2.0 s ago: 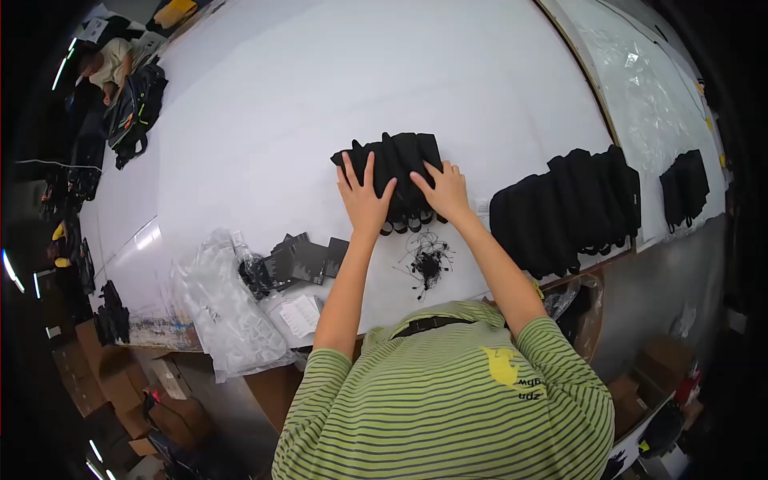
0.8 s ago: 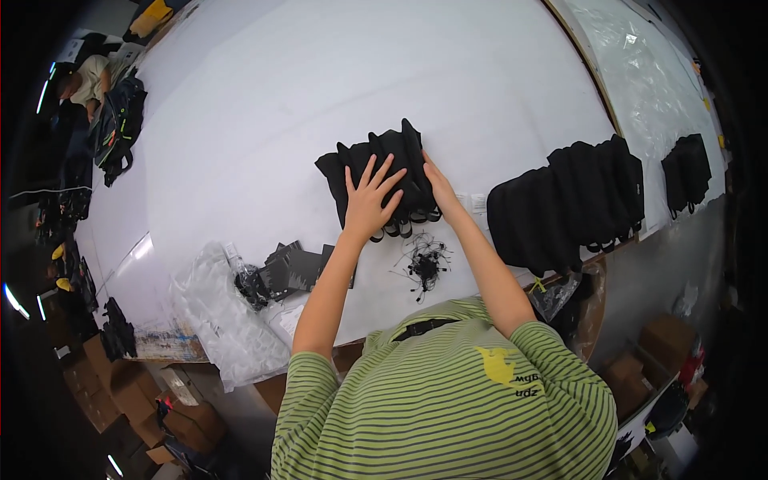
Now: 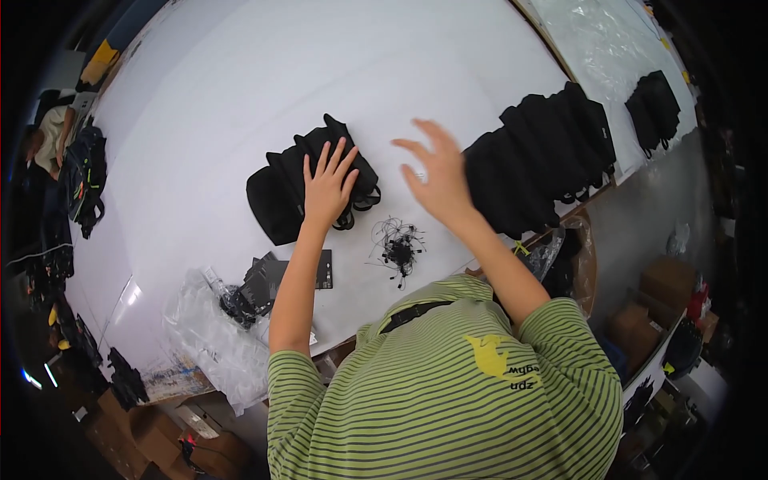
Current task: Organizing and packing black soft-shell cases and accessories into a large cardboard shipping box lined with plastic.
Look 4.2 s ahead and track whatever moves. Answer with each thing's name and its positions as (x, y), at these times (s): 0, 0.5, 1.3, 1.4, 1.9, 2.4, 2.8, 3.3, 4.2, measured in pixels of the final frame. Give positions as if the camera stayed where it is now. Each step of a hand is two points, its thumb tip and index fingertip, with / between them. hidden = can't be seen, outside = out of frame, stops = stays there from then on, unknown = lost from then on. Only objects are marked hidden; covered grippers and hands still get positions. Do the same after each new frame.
row of black soft cases: (312, 180) (316, 181) (317, 176) (318, 174) (322, 173) (324, 174) (326, 175) (323, 171) (335, 166)
black soft case: (353, 156) (353, 156) (370, 129) (372, 129) (380, 137) (386, 138) (386, 138) (386, 138) hidden
pair of black soft cases: (490, 186) (490, 186) (490, 186) (490, 186) (490, 186) (490, 186) (491, 191) (414, 100) (408, 122)
left hand: (356, 171)/(355, 148) (357, 168)/(358, 146) (362, 166)/(354, 137) (363, 161)/(358, 135) (375, 158)/(371, 132) unknown
right hand: (406, 168)/(397, 142) (542, 181)/(544, 142) (374, 161)/(369, 137) (379, 155)/(374, 135) (395, 146)/(391, 129) (486, 224)/(494, 179) (528, 212)/(527, 199) (428, 120)/(431, 111) (417, 113)/(409, 110)

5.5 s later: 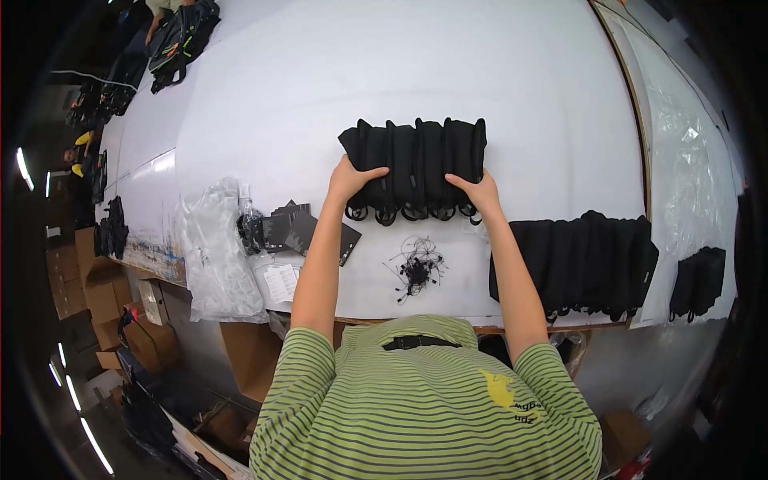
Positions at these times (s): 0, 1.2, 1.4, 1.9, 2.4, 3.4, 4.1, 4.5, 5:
row of black soft cases: (416, 166) (287, 254) (301, 224) (366, 149) (322, 161) stops
pair of black soft cases: (470, 162) (281, 269) (300, 240) (382, 135) (349, 144) hidden hidden hidden hidden
clear plastic box liner: hidden (243, 349) (243, 349) hidden hidden (285, 371) (307, 358) (311, 357) (272, 368)
left hand: (384, 170)/(361, 155) (246, 288)/(238, 261) (253, 254)/(245, 224) (323, 155)/(310, 143) (258, 193)/(247, 184) (313, 436)/(317, 435) (336, 393)/(334, 391) (310, 375)/(321, 379) (244, 407)/(245, 401)
right hand: (446, 175)/(463, 167) (314, 280)/(337, 252) (330, 252)/(357, 225) (382, 156)/(407, 147) (349, 140)/(371, 121) (316, 320)/(305, 303) (336, 337)/(340, 319) (318, 336)/(342, 335) (219, 300)/(220, 302)

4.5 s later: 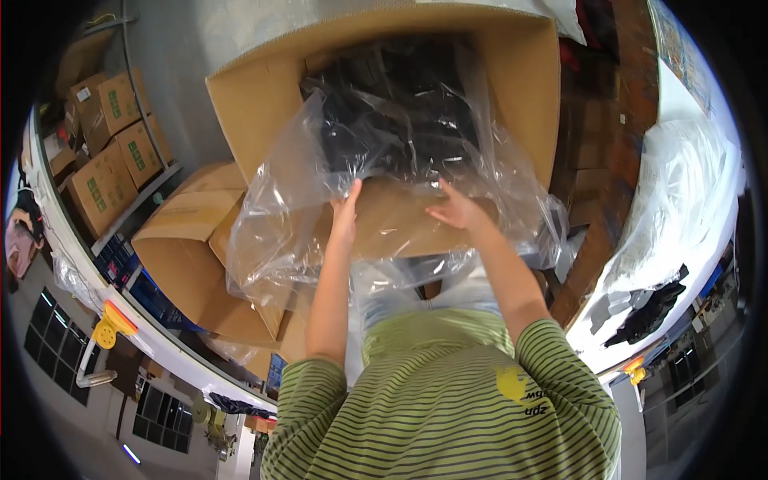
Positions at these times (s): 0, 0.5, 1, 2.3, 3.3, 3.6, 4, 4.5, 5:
clear plastic box liner: (396, 180) (377, 148) (394, 135) (398, 138) (394, 123) stops
left hand: (354, 184)/(338, 188) (167, 91)/(181, 79) (218, 58)/(217, 65) (292, 216)/(300, 213) (480, 205)/(481, 203) (355, 137)/(355, 133) (352, 101)/(326, 88) (357, 82)/(326, 66) (366, 38)/(368, 31)
right hand: (438, 179)/(435, 200) (566, 31)/(556, 26) outside (550, 231)/(545, 234) (529, 288)/(531, 281) (538, 204)/(567, 187) (566, 182)/(578, 180) (582, 202)/(590, 203) (557, 176)/(565, 175)

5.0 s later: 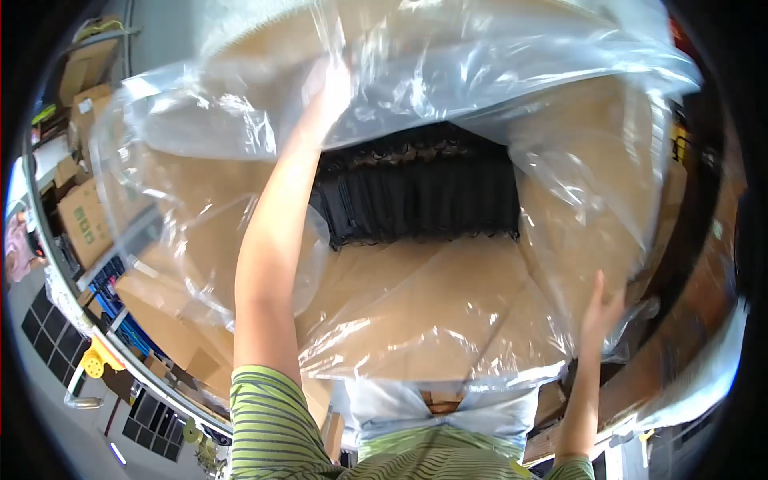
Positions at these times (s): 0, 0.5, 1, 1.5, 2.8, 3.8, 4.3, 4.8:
row of black soft cases: (674, 405) (674, 405) (674, 405) (674, 405) (675, 411) outside (375, 326) (359, 153)
pair of black soft cases: hidden hidden outside (643, 413) (658, 432) hidden hidden hidden
clear plastic box liner: (396, 198) (416, 247) stops
right hand: (601, 273)/(609, 268) (592, 270)/(620, 250) (603, 478)/(613, 469) (632, 403)/(625, 407) (662, 414)/(655, 399) outside/(624, 435) (439, 289)/(446, 259) (411, 169)/(399, 155)

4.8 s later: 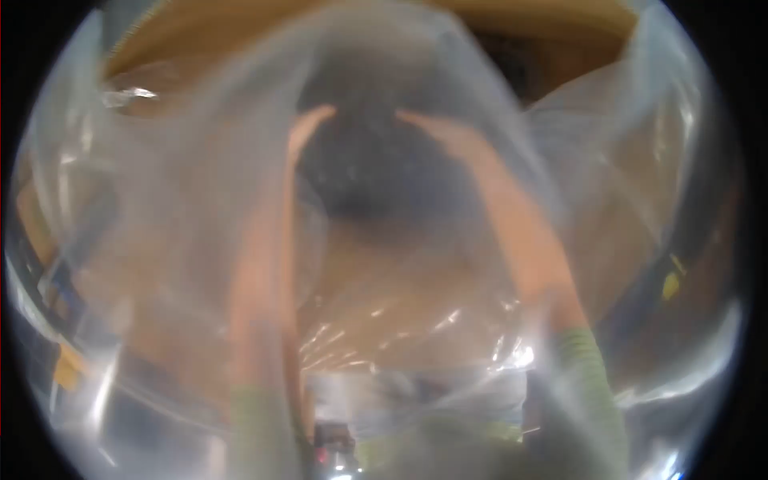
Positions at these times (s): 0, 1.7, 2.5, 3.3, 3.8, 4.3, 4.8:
row of black soft cases: (366, 108) hidden (337, 85) (331, 86) (381, 89) (381, 89) hidden
clear plastic box liner: (390, 204) (356, 219) (387, 176) (418, 185) (462, 199) (600, 353) (600, 353)
right hand: (416, 131)/(401, 116) outside outside unknown

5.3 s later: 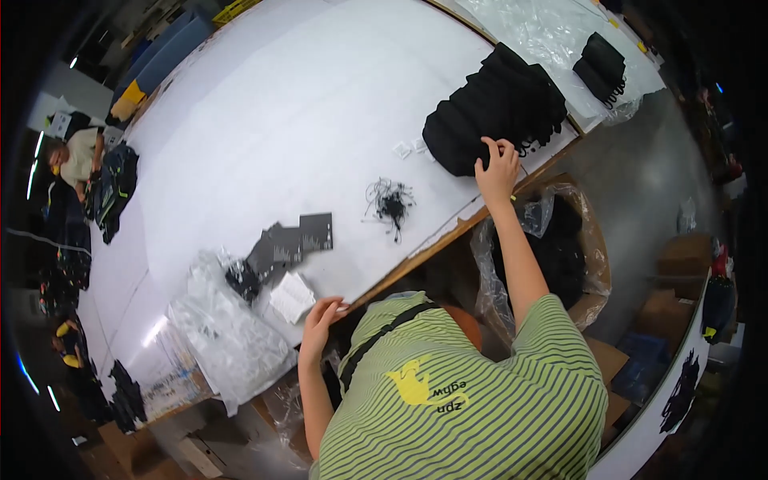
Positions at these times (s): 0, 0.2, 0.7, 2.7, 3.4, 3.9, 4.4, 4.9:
small bunch of black soft cases: (454, 138) (452, 140) (448, 132) (317, 182) (322, 178) (316, 180) (320, 180) hidden
black soft case: hidden hidden hidden (401, 138) (454, 142) hidden hidden hidden
pair of black soft cases: hidden hidden hidden (459, 136) (467, 131) (347, 161) (345, 158) hidden
left hand: (334, 304)/(342, 299) (389, 214)/(396, 216) (431, 145)/(426, 148) (323, 169)/(300, 156) (333, 165)/(319, 148) (338, 161)/(324, 145) (348, 165)/(337, 149) unknown
right hand: (479, 161)/(483, 146) (476, 152)/(480, 140) (481, 134)/(480, 130) (407, 164)/(408, 140) (481, 148)/(479, 123) (361, 164)/(353, 160) (384, 155)/(373, 139) (480, 153)/(477, 134)

